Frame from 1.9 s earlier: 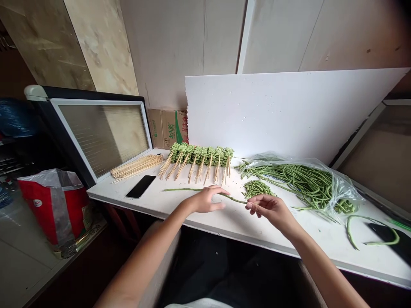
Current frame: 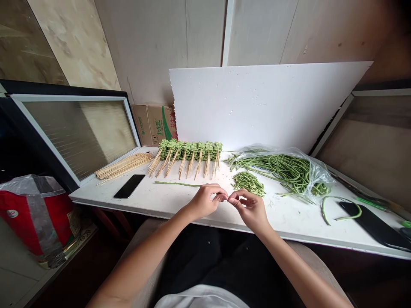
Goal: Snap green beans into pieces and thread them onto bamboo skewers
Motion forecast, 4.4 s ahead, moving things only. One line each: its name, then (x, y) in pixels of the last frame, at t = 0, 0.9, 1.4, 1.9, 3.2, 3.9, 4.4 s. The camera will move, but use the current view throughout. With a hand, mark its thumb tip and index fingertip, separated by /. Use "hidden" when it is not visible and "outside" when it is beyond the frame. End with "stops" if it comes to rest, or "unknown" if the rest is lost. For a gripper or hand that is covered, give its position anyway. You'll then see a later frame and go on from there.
left hand: (228, 195)/(228, 200) (228, 200)/(229, 205) (223, 191)/(224, 193) (225, 191)/(224, 190) (231, 197)/(228, 193) (227, 202)/(230, 209) (227, 196)/(226, 198)
right hand: (228, 197)/(230, 200) (228, 203)/(231, 203) (244, 183)/(245, 185) (250, 174)/(249, 176) (232, 196)/(231, 195) (231, 204)/(232, 206) (237, 195)/(237, 195)

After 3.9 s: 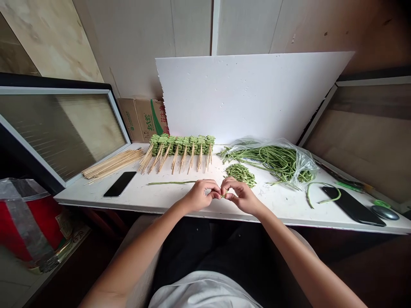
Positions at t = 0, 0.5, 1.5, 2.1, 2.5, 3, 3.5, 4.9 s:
long green bean: (184, 182) (179, 183) (182, 185) (183, 180) (183, 176) (182, 183) (176, 188) (184, 185)
short green bean piece: hidden (229, 179) hidden hidden hidden hidden (226, 189) (226, 189)
left hand: (219, 193)/(221, 199) (218, 187)/(218, 189) (216, 185)/(217, 177) (217, 186)/(218, 184) (216, 186)/(218, 186) (214, 187)/(220, 191) (209, 181)/(213, 184) (216, 185)/(216, 184)
right hand: (222, 195)/(223, 197) (228, 186)/(228, 185) (218, 190)/(218, 183) (220, 187)/(220, 184) (218, 188)/(220, 187) (222, 189)/(220, 191) (235, 179)/(235, 181) (221, 185)/(221, 182)

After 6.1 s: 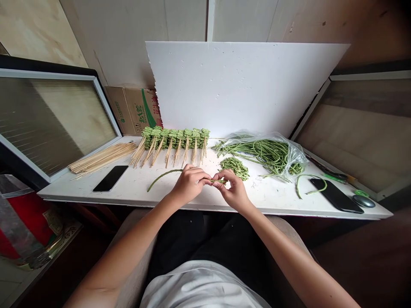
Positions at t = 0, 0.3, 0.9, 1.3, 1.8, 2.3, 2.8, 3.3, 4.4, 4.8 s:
long green bean: (180, 170) (183, 169) (170, 173) (167, 177) (171, 178) (170, 174) (179, 176) (181, 174) (164, 173) (163, 175)
left hand: (210, 178)/(211, 182) (211, 181)/(211, 188) (203, 174)/(204, 177) (199, 172)/(205, 172) (199, 173)/(205, 173) (201, 174)/(203, 161) (209, 175)/(212, 165) (209, 176)/(211, 176) (187, 162)/(193, 164) (190, 162)/(196, 162)
right hand: (211, 181)/(213, 182) (211, 185)/(213, 186) (221, 176)/(224, 179) (225, 178)/(218, 176) unknown

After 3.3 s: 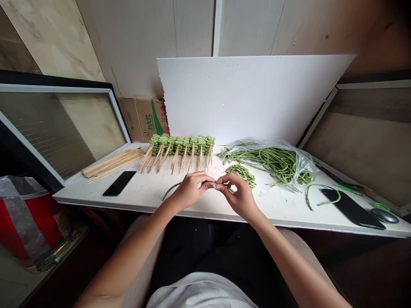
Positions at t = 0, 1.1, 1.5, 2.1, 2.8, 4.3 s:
long green bean: (187, 181) (170, 180) (170, 181) (187, 182) (197, 180) (188, 180)
left hand: (215, 184)/(217, 184) (193, 170)/(199, 171) (196, 170)/(202, 169) (211, 183)/(213, 176) (214, 184)/(216, 185) (203, 179)/(210, 175)
right hand: (215, 184)/(217, 185) (232, 179)/(235, 181) (231, 180)/(232, 190) (219, 184)/(217, 185) (217, 188)/(217, 186) (231, 179)/(230, 188)

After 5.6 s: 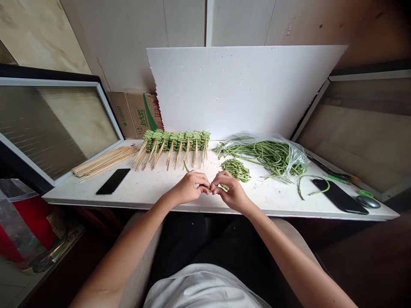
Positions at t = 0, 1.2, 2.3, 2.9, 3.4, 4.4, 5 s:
long green bean: (194, 177) (190, 177) (170, 177) (198, 182) (198, 180) (184, 177) (195, 176)
left hand: (207, 187)/(210, 193) (203, 182)/(209, 190) (197, 174)/(199, 173) (209, 184)/(216, 174) (208, 182)/(211, 185) (195, 177)/(197, 179) (202, 179)/(211, 173)
right hand: (212, 186)/(211, 191) (211, 185)/(212, 188) (231, 175)/(232, 183) (211, 181)/(210, 180) (212, 182)/(212, 185) (231, 177)/(236, 185) (219, 178)/(219, 177)

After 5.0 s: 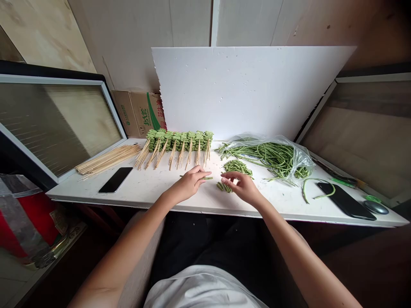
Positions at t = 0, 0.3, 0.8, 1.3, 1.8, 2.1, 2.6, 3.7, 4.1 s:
long green bean: (198, 177) (207, 181) (207, 184) (196, 179) (187, 175) (196, 179) (209, 179) hidden hidden
left hand: (204, 180)/(214, 173) (210, 183)/(216, 176) (209, 183)/(212, 189) (195, 174)/(199, 181) (197, 178)/(197, 176) (205, 182)/(206, 179) (209, 182)/(212, 178) (195, 176)/(201, 183) (189, 167)/(186, 165)
right hand: (222, 179)/(221, 179) (215, 184)/(214, 182) (215, 184)/(214, 187) (224, 180)/(221, 184) (231, 179)/(235, 187) (230, 173)/(228, 181) (216, 181)/(214, 181) (223, 179)/(218, 185) (235, 179)/(237, 182)

